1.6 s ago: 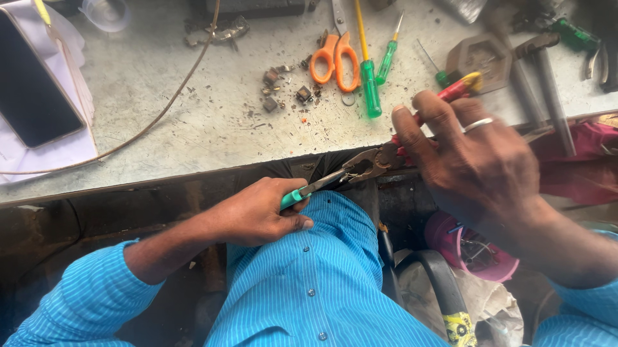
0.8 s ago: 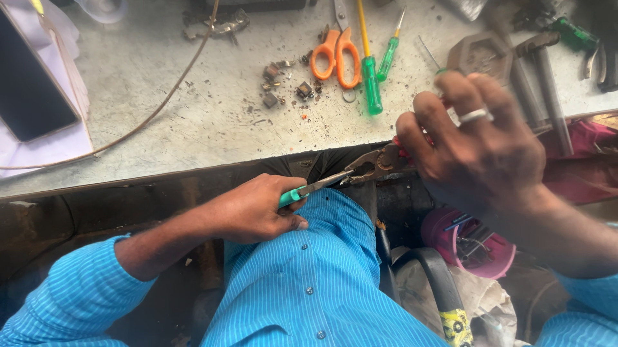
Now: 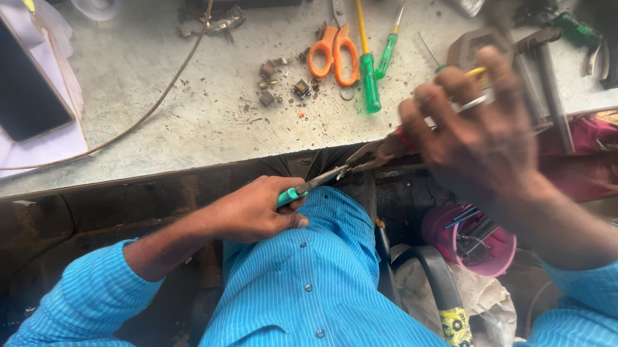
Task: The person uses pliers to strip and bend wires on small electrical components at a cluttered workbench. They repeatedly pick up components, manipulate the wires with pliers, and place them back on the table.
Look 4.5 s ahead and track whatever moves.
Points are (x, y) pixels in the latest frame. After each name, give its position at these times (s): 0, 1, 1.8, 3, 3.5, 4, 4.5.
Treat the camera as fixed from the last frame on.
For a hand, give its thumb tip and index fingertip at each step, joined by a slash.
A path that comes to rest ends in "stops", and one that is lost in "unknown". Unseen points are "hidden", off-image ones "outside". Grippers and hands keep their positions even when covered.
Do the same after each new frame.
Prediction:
green-handled needle-nose pliers: (303, 189) (315, 190) (294, 179) (293, 194) (291, 198) (296, 192) (300, 198)
red-handled combination pliers: (406, 140) (384, 162) (357, 199) (357, 224) (354, 226) (358, 190) (363, 210)
small silver metal terminal: (343, 173) (346, 169) (318, 153) (331, 177) (331, 186) (326, 169) (329, 176)
left hand: (305, 226)/(287, 210) (311, 222)/(316, 220) (312, 210)/(294, 208) (304, 219)/(291, 204) (297, 217)/(287, 202) (305, 208)/(289, 203) (317, 219)/(300, 215)
right hand: (428, 109)/(420, 105) (347, 181)/(338, 164) (346, 213)/(337, 194) (358, 234)/(337, 232) (352, 239)/(345, 247) (361, 192)/(364, 190) (353, 230)/(334, 208)

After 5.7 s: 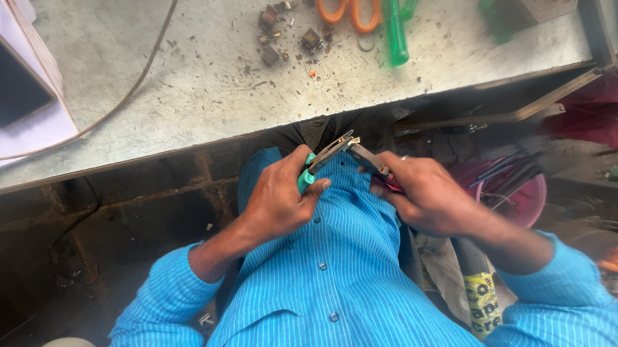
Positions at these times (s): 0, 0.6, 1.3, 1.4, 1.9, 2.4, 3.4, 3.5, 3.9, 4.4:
green-handled needle-nose pliers: (314, 168) (308, 163) (327, 143) (326, 145) (328, 138) (328, 131) (331, 120) (332, 121) (333, 119) (323, 116)
red-handled combination pliers: (388, 177) (459, 80) (461, 31) stops
small silver metal terminal: (352, 142) (335, 127) (346, 107) (354, 107) (351, 103) (351, 91) (356, 84) (355, 84) (355, 84) (342, 84)
left hand: (329, 183)/(311, 178) (333, 178)/(315, 179) (353, 164)/(337, 166) (354, 162)/(338, 163) (355, 151)/(335, 150) (356, 142)/(336, 144) (357, 133)/(335, 134) (357, 133)/(336, 134) (356, 131)/(337, 126) (349, 133)/(331, 131)
right hand: (372, 187)/(366, 164) (434, 85)/(469, 56) (373, 106)/(380, 99) (363, 109)/(369, 103) (357, 103)/(366, 97) (356, 94)/(364, 90) (367, 86)/(365, 86) (367, 83)/(365, 86) (366, 85)/(366, 86) (356, 84)/(354, 84)

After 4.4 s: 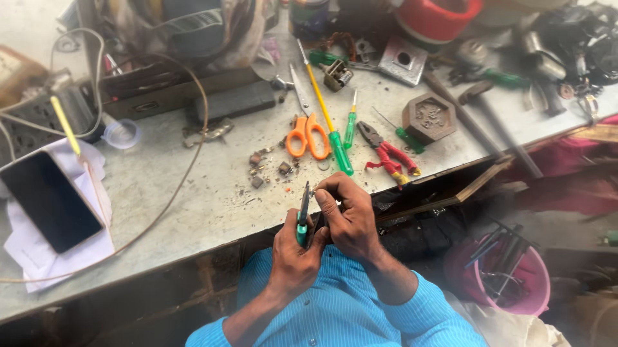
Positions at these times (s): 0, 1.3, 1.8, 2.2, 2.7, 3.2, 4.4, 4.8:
green-handled needle-nose pliers: (303, 218) hidden hidden hidden (279, 211) (281, 213) (288, 228) (282, 238)
small brass contact with copper wire: hidden hidden hidden hidden hidden (309, 176) (284, 181) (280, 172)
left hand: (326, 228)/(311, 228) (288, 215)/(282, 211) unknown
right hand: (321, 192)/(320, 192) (281, 200)/(285, 192) (290, 192)/(290, 185) (276, 196)/(279, 187) (329, 172)/(330, 164) (343, 164)/(342, 158) (293, 185)/(294, 179) (290, 171)/(289, 167)

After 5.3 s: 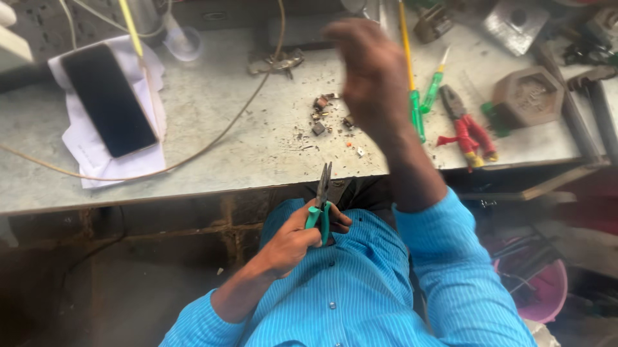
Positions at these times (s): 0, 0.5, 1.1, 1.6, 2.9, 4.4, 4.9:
green-handled needle-nose pliers: (321, 204) (316, 215) (318, 218) (314, 215) (313, 218) (311, 224) (282, 204)
small brass contact with copper wire: (361, 124) (375, 126) (375, 126) (375, 126) (368, 126) hidden (331, 195)
left hand: (318, 240)/(339, 214) (316, 241)/(335, 215) (306, 246)/(336, 214) (303, 244)/(332, 214) (304, 244)/(329, 230) (300, 249)/(328, 226) (325, 223)/(310, 211)
right hand: (343, 52)/(333, 41) (403, 111)/(405, 104) (391, 133)/(386, 128) (375, 138)/(371, 130) (378, 147)/(375, 134) (350, 148)/(353, 141) (343, 221)/(332, 206)

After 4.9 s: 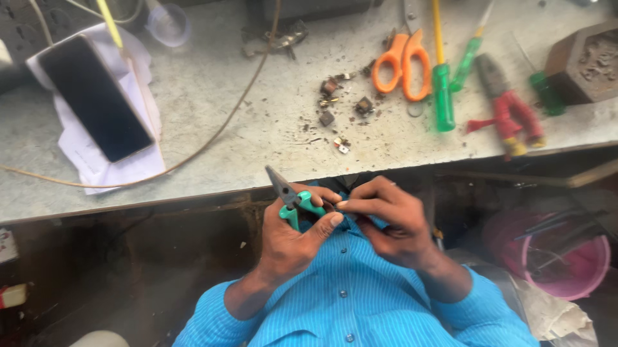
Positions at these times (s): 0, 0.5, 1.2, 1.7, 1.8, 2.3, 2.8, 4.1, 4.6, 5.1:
green-handled needle-nose pliers: (292, 200) (295, 192) (307, 187) (307, 178) (305, 178) (299, 188) (302, 208) (302, 201) (296, 200) (317, 198)
small brass contact with copper wire: (339, 205) (352, 212) (352, 210) (351, 202) (350, 202) (355, 200) (356, 210) (352, 210) (347, 206) (369, 193)
left hand: (337, 219)/(321, 206) (339, 212)/(327, 199) (343, 203)/(334, 193) (341, 196)/(335, 187) (341, 197)/(334, 188) (345, 205)/(328, 192) (349, 210)/(331, 201) (343, 206)/(331, 198) (339, 206)/(326, 196) (335, 206)/(342, 189)
right hand: (358, 216)/(344, 203) (348, 214)/(350, 205) (356, 204)/(354, 201) (360, 198)/(348, 194) (357, 202)/(349, 194) (356, 194)/(360, 191) (365, 204)/(359, 195) (352, 210)/(357, 202) (348, 204)/(350, 200) (373, 189)/(379, 180)

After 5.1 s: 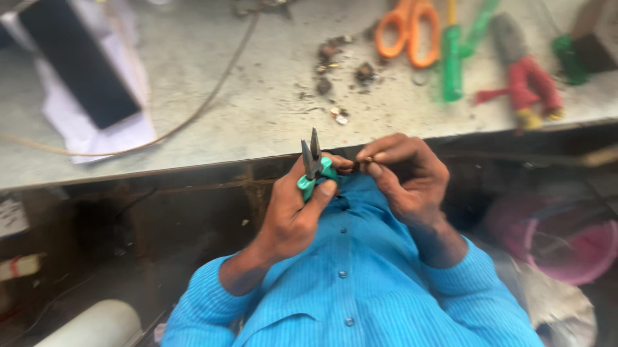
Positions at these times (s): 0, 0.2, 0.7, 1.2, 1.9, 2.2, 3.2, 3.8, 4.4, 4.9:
green-handled needle-nose pliers: (314, 172) (325, 180) (343, 186) (347, 187) (345, 186) (344, 186) (306, 187) (248, 93) (350, 24) (366, 38)
red-handled combination pliers: (524, 72) (524, 72) (524, 72) (524, 72) (524, 72) (524, 72) (505, 75) (559, 55) (434, 137) (434, 105)
small brass contact with copper wire: (363, 162) (377, 156) (383, 155) (371, 156) (367, 150) (366, 152) hidden hidden outside (433, 15)
left hand: (331, 180)/(340, 164) (341, 188)/(349, 167) (352, 199)/(361, 173) (352, 201)/(360, 180) (350, 200)/(353, 189) (350, 201)/(351, 189) (328, 203)/(325, 199) (283, 71)/(272, 62) (370, 48)/(353, 34) (382, 65)/(361, 48)
right hand: (372, 164)/(379, 154) (385, 161)/(389, 148) (386, 161)/(395, 156) (380, 162)/(384, 161) (375, 158)/(379, 154) (377, 160)/(375, 154) (473, 98)/(506, 76) (553, 81)/(569, 51) (418, 150)/(411, 128) (422, 123)/(413, 92)

